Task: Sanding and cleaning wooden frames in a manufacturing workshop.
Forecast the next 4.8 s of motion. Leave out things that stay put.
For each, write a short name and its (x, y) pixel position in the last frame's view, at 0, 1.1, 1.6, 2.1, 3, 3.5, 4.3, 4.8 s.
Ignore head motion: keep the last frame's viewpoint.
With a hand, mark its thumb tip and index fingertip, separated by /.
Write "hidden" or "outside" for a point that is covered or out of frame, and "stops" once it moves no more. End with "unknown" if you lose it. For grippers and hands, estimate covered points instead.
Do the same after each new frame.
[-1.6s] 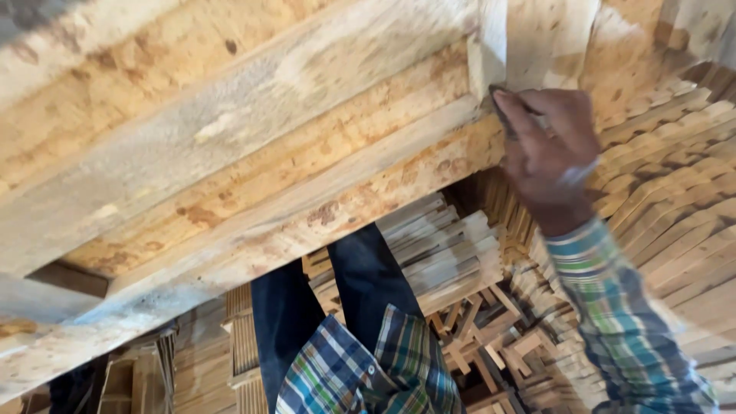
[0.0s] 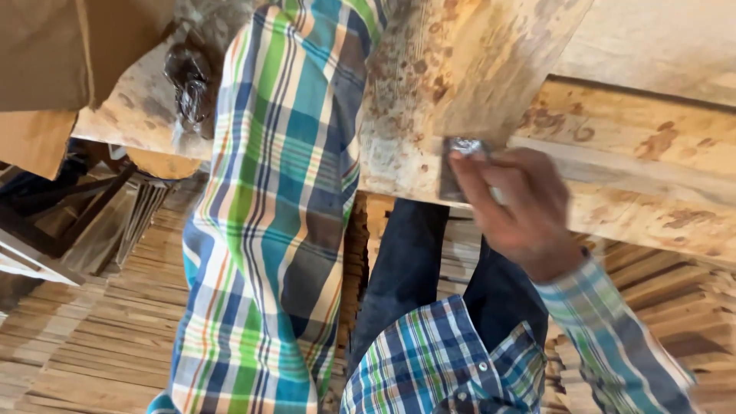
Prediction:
small dark metal scraper: (462, 167) (421, 186) (443, 191) (604, 236) (461, 277) (472, 280) (502, 284) outside
wooden frame with slats and scalloped top: (633, 58) (633, 58) (633, 58) (633, 58) outside outside (707, 135) outside
right hand: (458, 177)/(451, 164) (434, 185)/(417, 173) (471, 189)/(449, 169) (579, 236)/(583, 227) (460, 274)/(444, 271) (476, 280)/(457, 280) (510, 290)/(492, 276) outside

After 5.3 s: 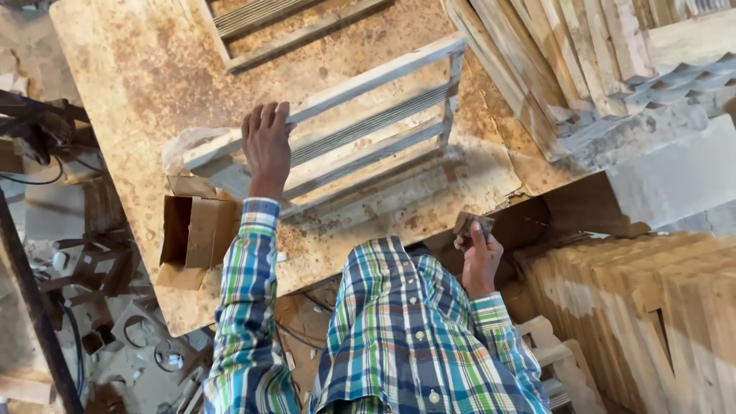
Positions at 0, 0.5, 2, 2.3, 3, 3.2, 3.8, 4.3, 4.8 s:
small dark metal scraper: (473, 227) (443, 197) (374, 19) (512, 112) outside outside (584, 360) (637, 281) (628, 275)
wooden frame with slats and scalloped top: (351, 138) (321, 138) (314, 68) (470, 104) (465, 143) (448, 121) (461, 169) (483, 176) (484, 123)
left hand: (292, 124)/(286, 104) (263, 132)/(244, 101) (295, 195)/(273, 179) (426, 160)/(397, 146) (427, 148)/(456, 154) (418, 136)/(448, 148) (444, 216)/(463, 208) (475, 240)/(453, 209) (463, 150)/(457, 145)
right hand: (477, 224)/(467, 230) (445, 195)/(439, 195) (399, 31)/(383, 41) unknown

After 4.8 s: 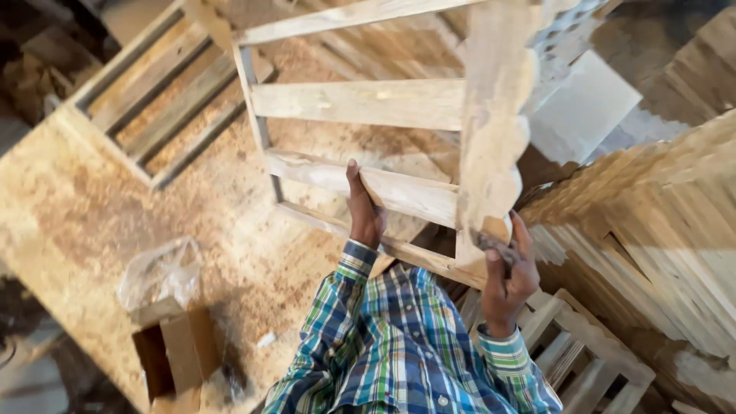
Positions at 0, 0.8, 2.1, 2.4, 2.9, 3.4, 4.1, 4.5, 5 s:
small dark metal scraper: (497, 247) (536, 69) (334, 203) (339, 210) (370, 196) (337, 207) (324, 185) (323, 171) (333, 179)
wooden frame with slats and scalloped top: (374, 138) outside hidden hidden hidden hidden hidden hidden hidden
wooden frame with grooved slats: (167, 94) (167, 94) (167, 146) (199, 146) (252, 218) (290, 236) (279, 224) stops
right hand: (492, 247)/(493, 233) (536, 72)/(527, 74) (353, 178)/(357, 182) (359, 184)/(361, 186) (379, 189)/(380, 205) (337, 208)/(337, 208) (324, 185)/(324, 186) (323, 172)/(323, 171) (333, 179)/(330, 176)

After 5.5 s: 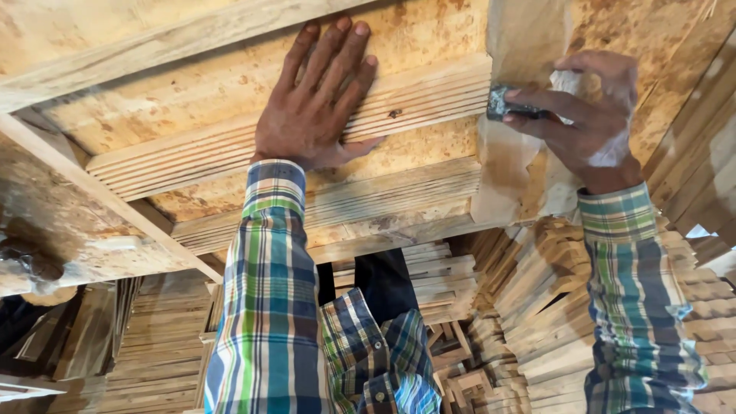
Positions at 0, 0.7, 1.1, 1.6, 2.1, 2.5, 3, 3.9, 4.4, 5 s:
small dark metal scraper: (512, 105) (513, 108) (513, 107) (510, 65) (502, 71) (490, 114) (511, 23) (565, 107) (590, 145) (504, 220)
wooden frame with grooved slats: (316, 161) (316, 161) (316, 161) (316, 161) (316, 161) (316, 161) (316, 161) (316, 161) (322, 175) (353, 150)
left hand: (380, 141)/(372, 52) (379, 142)/(364, 58) (375, 144)/(364, 58) (370, 142)/(362, 63) (375, 140)/(360, 64) (375, 142)/(363, 60) (375, 150)/(367, 61) (372, 152)/(364, 61) (371, 151)/(374, 72) (370, 127)/(372, 70)
right hand: (508, 125)/(509, 112) (500, 121)/(501, 108) (500, 120)/(498, 106) (518, 78)/(515, 77) (511, 83)/(498, 59) (480, 104)/(494, 90) (522, 30)/(521, 1) (570, 8)/outside (592, 148)/(586, 147) (507, 223)/(505, 216)

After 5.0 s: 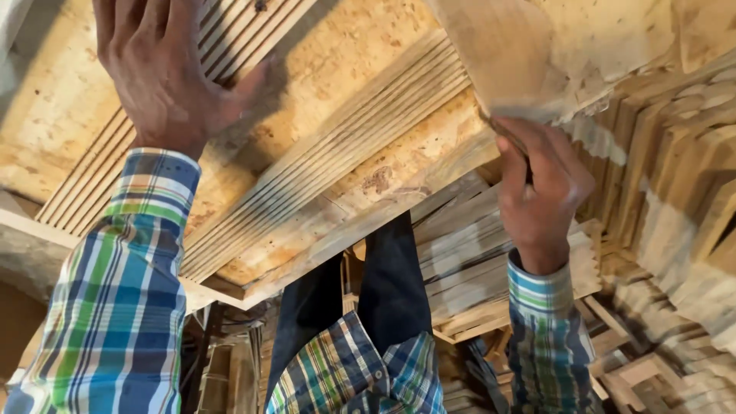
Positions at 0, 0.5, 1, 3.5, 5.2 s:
small dark metal scraper: (506, 130) (501, 56) (473, 49) (492, 179) (549, 130)
wooden frame with grooved slats: (259, 103) (261, 127) stops
left hand: (254, 62)/outside (261, 73)/(207, 4) (264, 88)/(216, 25) unknown
right hand: (509, 134)/(508, 124) (494, 80)/(484, 76) (494, 81)/(482, 60) (490, 191)/(491, 172) (543, 127)/(539, 117)

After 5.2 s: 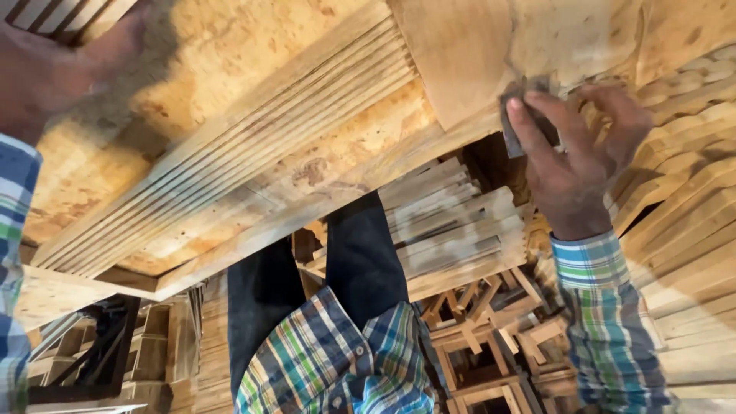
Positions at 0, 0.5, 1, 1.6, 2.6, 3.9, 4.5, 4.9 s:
small dark metal scraper: (528, 115) (542, 157) (301, 249) (158, 309) (92, 294) (17, 262) (20, 310) outside
right hand: (521, 111)/(520, 99) (536, 148)/(534, 135) (306, 259)/(299, 252) (171, 310)/(143, 313) (110, 290)/(72, 293) (31, 268)/(21, 269) (8, 291)/outside outside

